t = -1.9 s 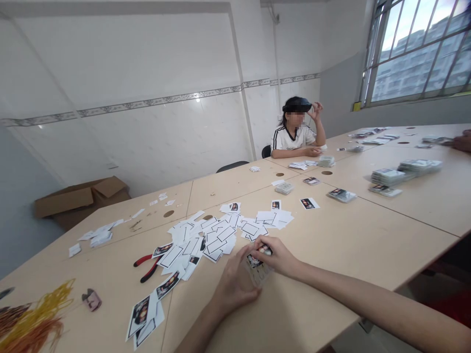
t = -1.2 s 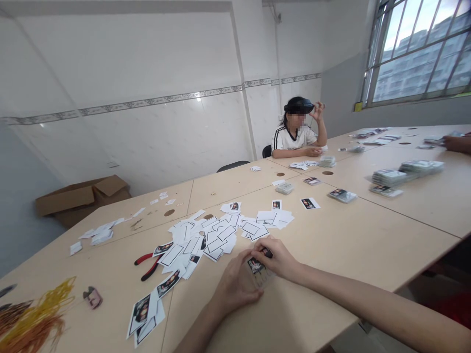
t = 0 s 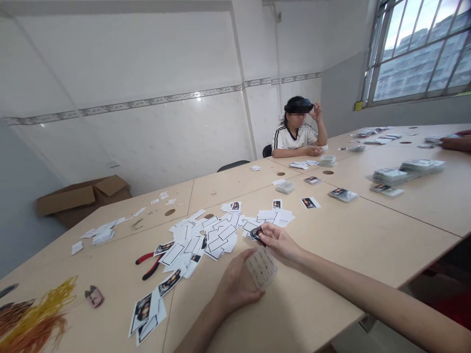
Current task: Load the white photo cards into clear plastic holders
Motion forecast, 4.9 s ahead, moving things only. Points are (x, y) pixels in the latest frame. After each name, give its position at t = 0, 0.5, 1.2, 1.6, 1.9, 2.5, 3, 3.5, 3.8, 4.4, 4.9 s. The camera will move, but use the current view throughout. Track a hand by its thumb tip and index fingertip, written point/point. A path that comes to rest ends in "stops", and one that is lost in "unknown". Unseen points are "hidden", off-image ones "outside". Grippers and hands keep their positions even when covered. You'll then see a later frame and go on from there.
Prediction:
clear plastic holder: (261, 267) (262, 267) (261, 269) (261, 275) stops
photo card with dark picture: (259, 235) (261, 231) (259, 250) (260, 262) stops
right hand: (262, 237)/(261, 232) (265, 230)/(265, 227) (257, 248)/(257, 250) (256, 260)/(252, 260) (255, 260)/(255, 261) (255, 260)/(255, 262) (254, 260)/(255, 263) (253, 260)/(257, 263) (253, 260)/(258, 263) (257, 266)/(256, 262) (257, 267)/(257, 263)

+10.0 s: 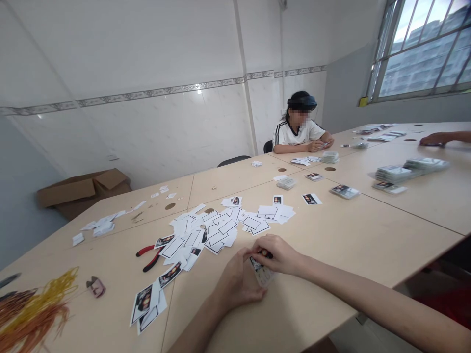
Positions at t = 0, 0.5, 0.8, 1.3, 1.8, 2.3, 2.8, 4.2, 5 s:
clear plastic holder: (261, 272) (262, 271) (262, 272) (261, 271) (261, 271) (262, 270) (263, 268) (258, 257) (260, 258)
photo card with dark picture: (260, 258) (260, 257) (260, 258) (261, 259) (260, 259) (261, 258) (261, 255) (253, 249) (254, 250)
left hand: (262, 289)/(255, 249) (262, 290)/(255, 251) (262, 290)/(256, 250) (262, 289)/(255, 250) (264, 289)/(257, 250) (264, 287)/(262, 257) (264, 290)/(261, 261) (259, 276)/(257, 259) (261, 277)/(256, 260)
right hand: (256, 256)/(256, 256) (256, 260)/(256, 257) (257, 261)/(256, 258) (259, 266)/(255, 257) (263, 256)/(255, 256) (263, 254)/(254, 251) (260, 254)/(253, 240) (257, 241)/(256, 236) (258, 238)/(259, 233)

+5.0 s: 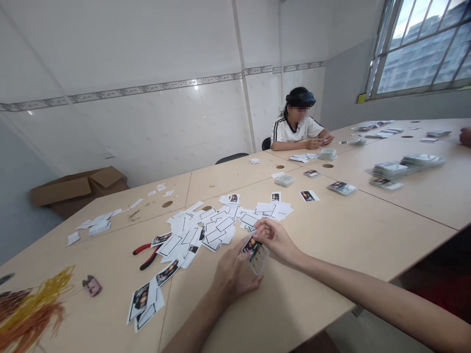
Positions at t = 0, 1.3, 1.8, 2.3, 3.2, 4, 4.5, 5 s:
clear plastic holder: (257, 255) (257, 256) (256, 256) (256, 257) (244, 248) (243, 245) stops
photo card with dark picture: (251, 247) (252, 248) (253, 248) (252, 249) (237, 241) stops
left hand: (258, 274)/(253, 257) (258, 275)/(254, 257) (258, 274)/(254, 258) (259, 275)/(254, 258) (248, 265)/(233, 245) (246, 258)/(237, 241) (238, 253)/(237, 240) (238, 246)/(231, 234)
right hand: (255, 235)/(256, 230) (254, 236)/(258, 232) (253, 238)/(258, 231) (254, 238)/(258, 229) (255, 234)/(259, 245) (254, 233)/(255, 246) (254, 232)/(254, 243) (254, 232)/(253, 240)

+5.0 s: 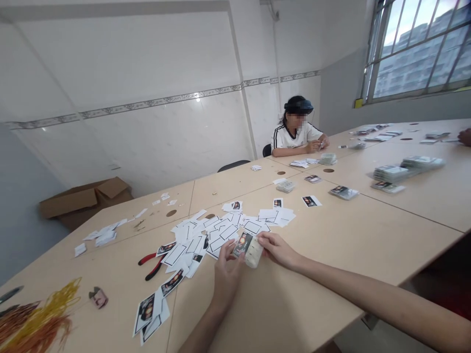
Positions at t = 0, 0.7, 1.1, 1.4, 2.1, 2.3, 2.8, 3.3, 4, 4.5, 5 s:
clear plastic holder: (249, 249) (252, 248) (254, 252) (254, 254) (256, 253) (259, 255) (259, 261) (259, 262) (248, 251) (247, 252) (251, 248)
photo card with dark picture: (242, 245) (246, 245) (247, 248) (246, 253) (249, 253) (252, 257) (253, 264) (253, 267) (245, 257) (244, 258) (251, 255)
left hand: (243, 254)/(236, 241) (242, 253)/(245, 251) (250, 259)/(246, 249) (253, 263)/(245, 243) (251, 260)/(249, 244) (257, 267)/(249, 245) (262, 275)/(253, 249) (260, 272)/(253, 257) (246, 256)/(239, 251) (239, 251)/(237, 253) (252, 259)/(246, 253)
right hand: (259, 239)/(258, 247) (260, 237)/(257, 244) (260, 236)/(261, 248) (260, 237)/(260, 248) (262, 236)/(264, 247) (262, 236)/(264, 248) (260, 237)/(257, 243) (260, 238)/(258, 243) (258, 251)/(253, 241) (257, 249)/(251, 240) (260, 239)/(254, 235)

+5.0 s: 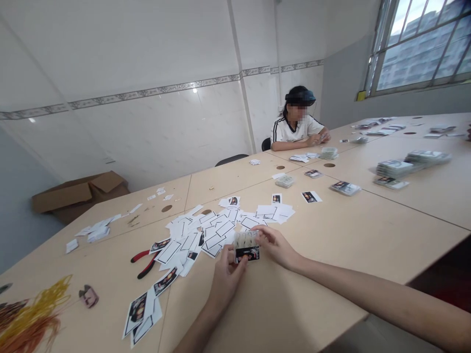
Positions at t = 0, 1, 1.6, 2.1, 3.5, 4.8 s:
clear plastic holder: (247, 246) (250, 244) (247, 250) (247, 250) (242, 253) (240, 260)
left hand: (248, 258)/(242, 252) (244, 256)/(245, 242) (252, 261)/(232, 235) (251, 261)/(239, 241) (246, 260)/(233, 241) (241, 257)/(236, 259)
right hand: (257, 237)/(251, 233) (254, 263)/(247, 225) (256, 259)/(247, 229) (254, 260)/(245, 231) (256, 270)/(246, 229) (256, 281)/(239, 242)

